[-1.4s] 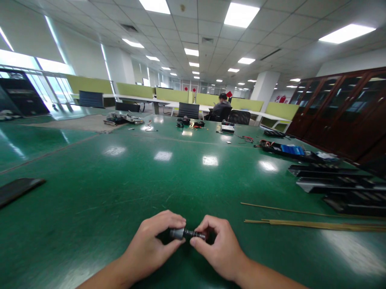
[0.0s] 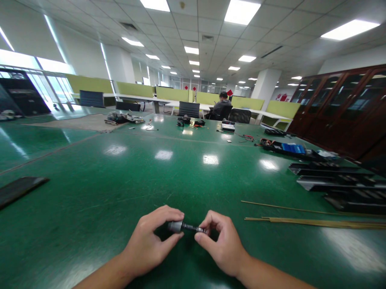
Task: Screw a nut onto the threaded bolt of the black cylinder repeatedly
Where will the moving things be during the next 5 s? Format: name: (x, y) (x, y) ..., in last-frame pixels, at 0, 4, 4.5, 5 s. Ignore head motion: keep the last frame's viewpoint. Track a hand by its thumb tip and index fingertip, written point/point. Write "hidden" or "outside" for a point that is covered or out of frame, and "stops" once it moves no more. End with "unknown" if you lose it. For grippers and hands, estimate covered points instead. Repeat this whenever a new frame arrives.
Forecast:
right hand: (197, 234)/(201, 234) (186, 275)/(179, 255) (185, 274)/(178, 254) (196, 244)/(192, 220)

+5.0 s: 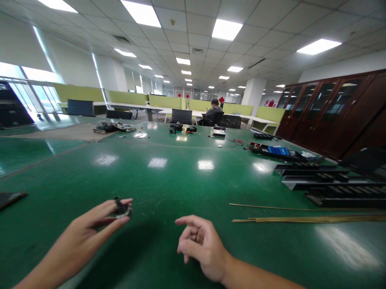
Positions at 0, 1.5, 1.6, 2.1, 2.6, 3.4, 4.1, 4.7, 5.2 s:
black and silver cylinder with threaded shaft: (121, 210) (166, 245) (167, 246) (166, 247) (165, 247) (164, 245) (162, 241) (161, 239) (159, 236)
small dark coil spring: (119, 205) (179, 242) (180, 243) (180, 244) (180, 244) (179, 243) (179, 239) (181, 236) (185, 234)
left hand: (125, 220)/(129, 202) (166, 248)/(171, 238) (166, 249)/(171, 239) (167, 252)/(172, 241) (166, 250)/(171, 241) (164, 249)/(169, 238) (162, 245)/(168, 235) (161, 242)/(166, 230) (160, 239)/(165, 228)
right hand: (178, 247)/(177, 224) (175, 252)/(178, 246) (175, 250)/(179, 247) (176, 252)/(179, 249) (176, 252)/(179, 248) (177, 250)/(181, 248) (179, 245)/(182, 244) (181, 240)/(185, 240) (182, 238)/(186, 238)

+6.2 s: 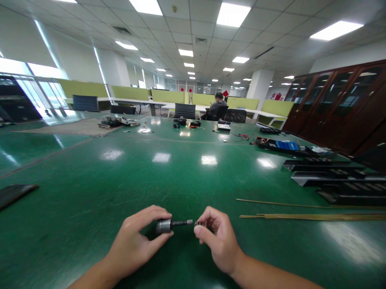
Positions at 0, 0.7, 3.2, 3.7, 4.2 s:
small dark coil spring: (201, 224) (199, 231) hidden hidden hidden
right hand: (195, 227)/(200, 229) (197, 233)/(199, 239) outside/(169, 268) outside/(170, 269) (184, 252)/(184, 233)

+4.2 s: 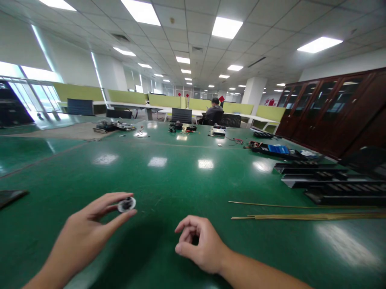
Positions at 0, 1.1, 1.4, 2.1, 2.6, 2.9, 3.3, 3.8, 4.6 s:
black and silver cylinder with threaded shaft: (127, 205) (166, 239) (166, 241) (165, 239) (165, 239) (164, 238) (164, 238) (163, 236) (161, 234)
small dark coil spring: (129, 201) (179, 237) (179, 239) (179, 239) (179, 238) (178, 237) (179, 237) (179, 236) (181, 232)
left hand: (132, 211)/(129, 194) (169, 245)/(174, 233) (168, 246)/(174, 235) (167, 244)/(173, 232) (166, 244)/(172, 232) (166, 243)/(172, 232) (166, 243)/(171, 231) (165, 241)/(170, 229) (164, 238)/(169, 226)
right hand: (174, 252)/(175, 234) (179, 248)/(175, 238) (177, 247)/(174, 240) (177, 246)/(174, 240) (178, 245)/(175, 239) (178, 244)/(175, 240) (178, 243)/(176, 240) (178, 241)/(178, 240) (177, 237)/(180, 237)

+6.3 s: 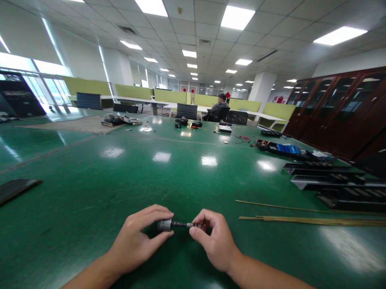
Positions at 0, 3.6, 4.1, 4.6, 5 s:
black and silver cylinder with threaded shaft: hidden hidden hidden (133, 188) (176, 233)
small dark coil spring: hidden hidden hidden (129, 185) (186, 233)
right hand: (192, 229)/(193, 230) outside/(166, 270) outside/(166, 271) (188, 237)/(189, 228) (192, 249)/(192, 217)

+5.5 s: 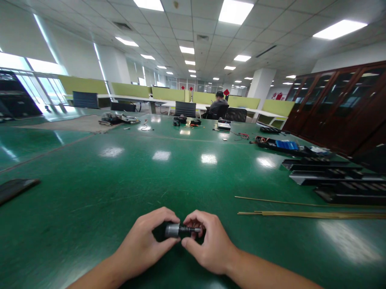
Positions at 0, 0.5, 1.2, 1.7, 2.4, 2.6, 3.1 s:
left hand: (174, 235)/(178, 225) (177, 239)/(179, 226) (177, 244)/(179, 234) (176, 245)/(179, 235) (175, 242)/(178, 233) stops
right hand: (187, 242)/(185, 229) (187, 239)/(185, 231) (185, 241)/(186, 240) stops

